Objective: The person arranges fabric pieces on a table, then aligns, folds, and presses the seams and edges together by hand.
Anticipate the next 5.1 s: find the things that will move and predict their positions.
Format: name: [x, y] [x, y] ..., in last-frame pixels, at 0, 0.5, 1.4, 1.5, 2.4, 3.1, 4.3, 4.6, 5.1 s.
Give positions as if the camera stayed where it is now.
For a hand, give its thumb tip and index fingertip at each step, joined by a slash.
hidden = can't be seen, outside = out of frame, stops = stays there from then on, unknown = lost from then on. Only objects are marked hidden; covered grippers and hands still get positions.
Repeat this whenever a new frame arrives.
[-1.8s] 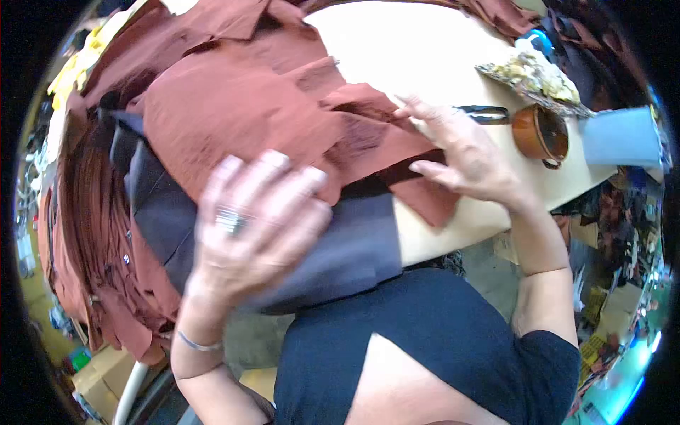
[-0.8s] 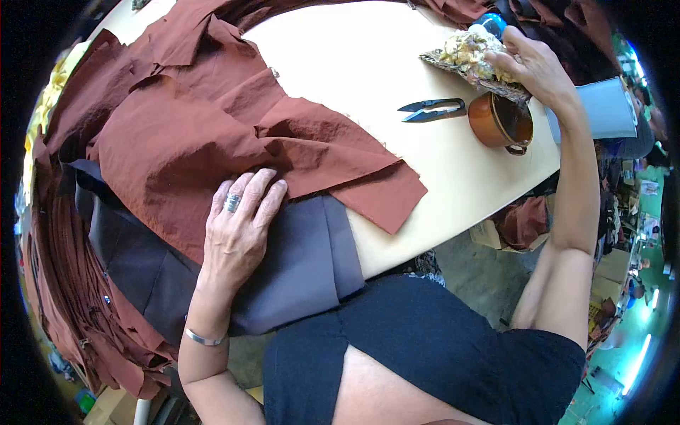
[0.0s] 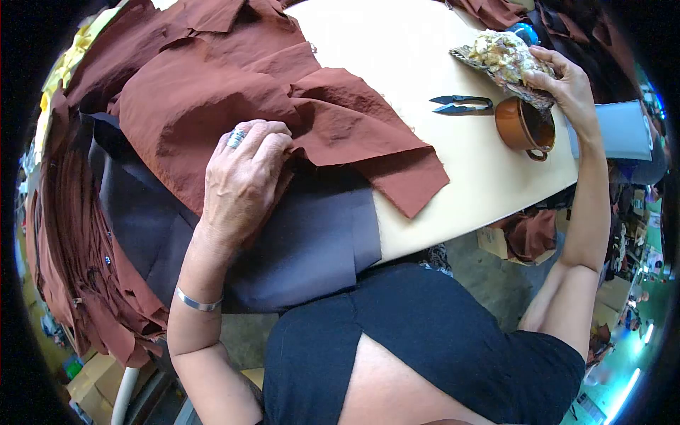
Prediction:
rust-brown garment with dark lining: [250, 117] [276, 122] [237, 125] [236, 138] [240, 146] [227, 114] [246, 113] [252, 112] [264, 132]
left hand: [283, 155]/[287, 143] [287, 99]/[290, 79] [231, 218]/[226, 202] [296, 196]/[294, 175] [199, 157]/[188, 142] [285, 152]/[262, 111] [303, 174]/[303, 130] [306, 177]/[317, 140] [240, 63]/[240, 49]
right hand: [530, 74]/[530, 53] [381, 77]/[328, 3] [294, 16]/outside [240, 43]/outside [314, 84]/[260, 43] [286, 51]/[293, 25] [340, 91]/[326, 46] [344, 92]/[328, 48] [349, 97]/[330, 41]

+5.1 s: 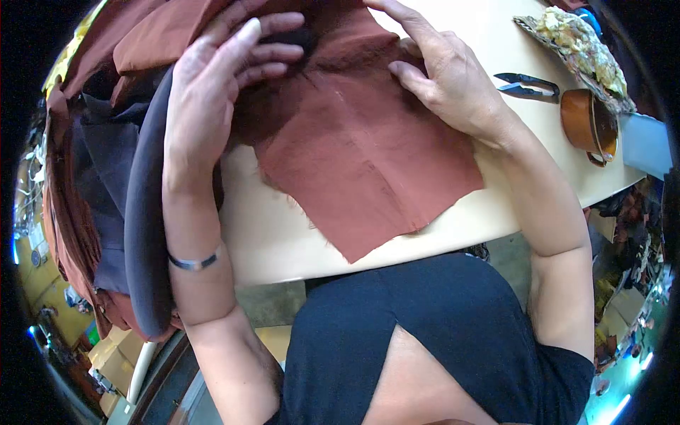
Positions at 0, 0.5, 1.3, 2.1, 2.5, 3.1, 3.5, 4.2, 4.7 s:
rust-brown garment with dark lining: [292, 101] [297, 76] [292, 88] [274, 130] [283, 134] [279, 138] [280, 137] [285, 148] [286, 149]
left hand: [251, 18]/[254, 3] [289, 27]/[295, 5] [262, 63]/[260, 51] [290, 54]/[272, 36] [281, 58]/[273, 47] [283, 56]/[273, 54] [277, 57]/[264, 55] stops
right hand: [401, 62]/outside [402, 63]/outside [588, 159]/[606, 132] [374, 110]/[344, 92] [344, 62]/[312, 58] [375, 100]/[337, 99] [394, 151]/[366, 142] [419, 180]/[376, 168] [436, 229]/[413, 202]

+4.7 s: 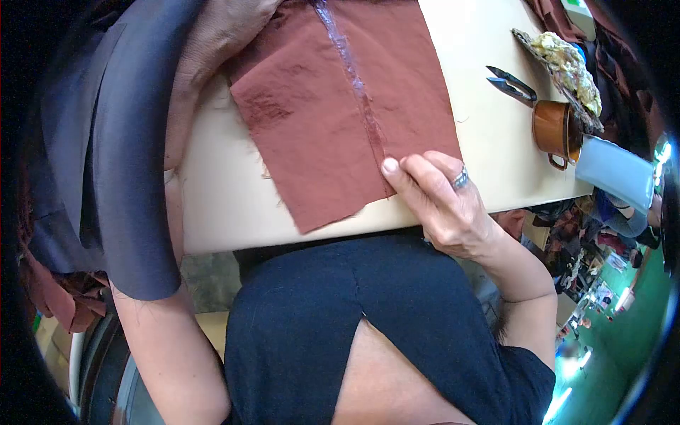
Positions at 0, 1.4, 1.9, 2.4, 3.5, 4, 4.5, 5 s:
rust-brown garment with dark lining: [255, 85] [270, 53] [261, 78] [266, 63] [253, 57] [248, 66] [243, 65] [250, 70]
left hand: outside outside outside outside [289, 5]/outside [251, 3]/outside outside outside
right hand: [412, 197]/[397, 161] [564, 171]/[578, 159] [407, 133]/[380, 118] [472, 196]/[454, 186] [558, 171]/[576, 165] [336, 6]/outside [335, 16]/outside [353, 24]/[322, 11]

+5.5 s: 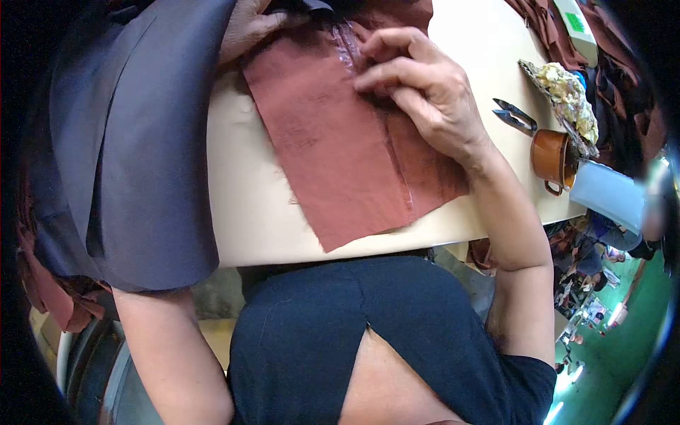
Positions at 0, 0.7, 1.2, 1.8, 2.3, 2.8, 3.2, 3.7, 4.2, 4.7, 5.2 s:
rust-brown garment with dark lining: [266, 96] [264, 88] [256, 71] [251, 73] [265, 87] [264, 91] [262, 89] [268, 85] [269, 80] [268, 74] [238, 60]
left hand: [278, 23]/outside [296, 16]/outside [278, 19]/outside [291, 15]/outside [286, 23]/outside [295, 18]/outside [297, 15]/outside [288, 20]/outside [276, 24]/outside [296, 25]/[322, 1] [305, 19]/[312, 0]
right hand: [399, 87]/[358, 77] [394, 140]/[367, 117] [563, 190]/[582, 175] [553, 198]/[571, 190] [382, 120]/[362, 92] [412, 215]/[389, 158] [408, 275]/[404, 215] [426, 278]/[414, 219] [359, 141]/[366, 86] [328, 79]/[345, 35] outside

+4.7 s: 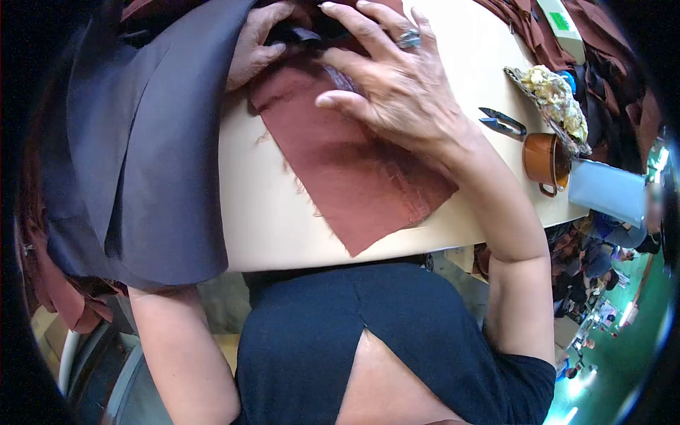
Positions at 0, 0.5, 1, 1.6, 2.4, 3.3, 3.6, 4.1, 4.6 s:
rust-brown garment with dark lining: [271, 96] [242, 83] [251, 73] [310, 36] [271, 53] [271, 53] [271, 53] [271, 53] [232, 22]
cardboard piece crusted with dried glue: [551, 104] [551, 104] [551, 104] [551, 104] [551, 100] [520, 64] [519, 66] [521, 64] [566, 77]
left hand: [291, 53]/[312, 29] [298, 48]/[303, 29] [339, 47]/[337, 36] outside [296, 105]/[328, 89] [302, 106]/[319, 94] [300, 110]/[319, 95] [414, 152]/[434, 119] [224, 3]/outside
right hand: [319, 102]/[332, 61] [325, 4]/outside unknown

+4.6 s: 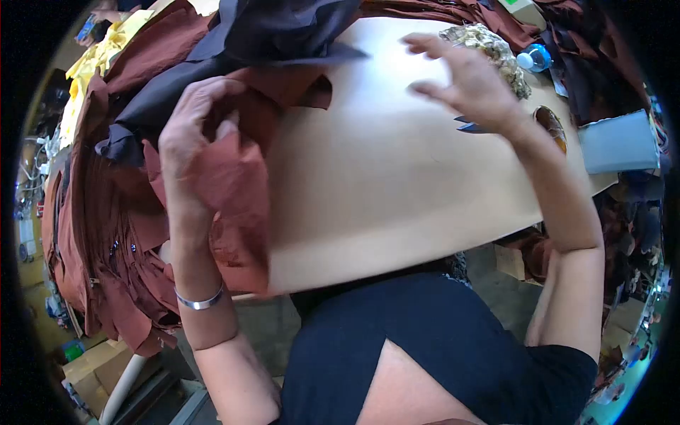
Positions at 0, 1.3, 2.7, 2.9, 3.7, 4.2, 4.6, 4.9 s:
rust-brown garment with dark lining: [244, 106] [218, 93] [289, 127] [299, 162] [277, 143] [275, 150] [273, 135] [284, 130]
left hand: [232, 112]/[238, 83] [118, 135]/[107, 111] [155, 189]/[156, 155] [248, 265]/[261, 233] [186, 170]/[197, 146] [294, 115]/[285, 85] [245, 69]/[242, 59] [247, 91]/[248, 74]
right hand: [412, 88]/[405, 40] [333, 74]/[335, 44] [413, 58]/[397, 18] [448, 137]/[417, 84] [324, 59]/[328, 27] [341, 131]/[334, 67] [347, 131]/[322, 86] [355, 105]/[350, 49]

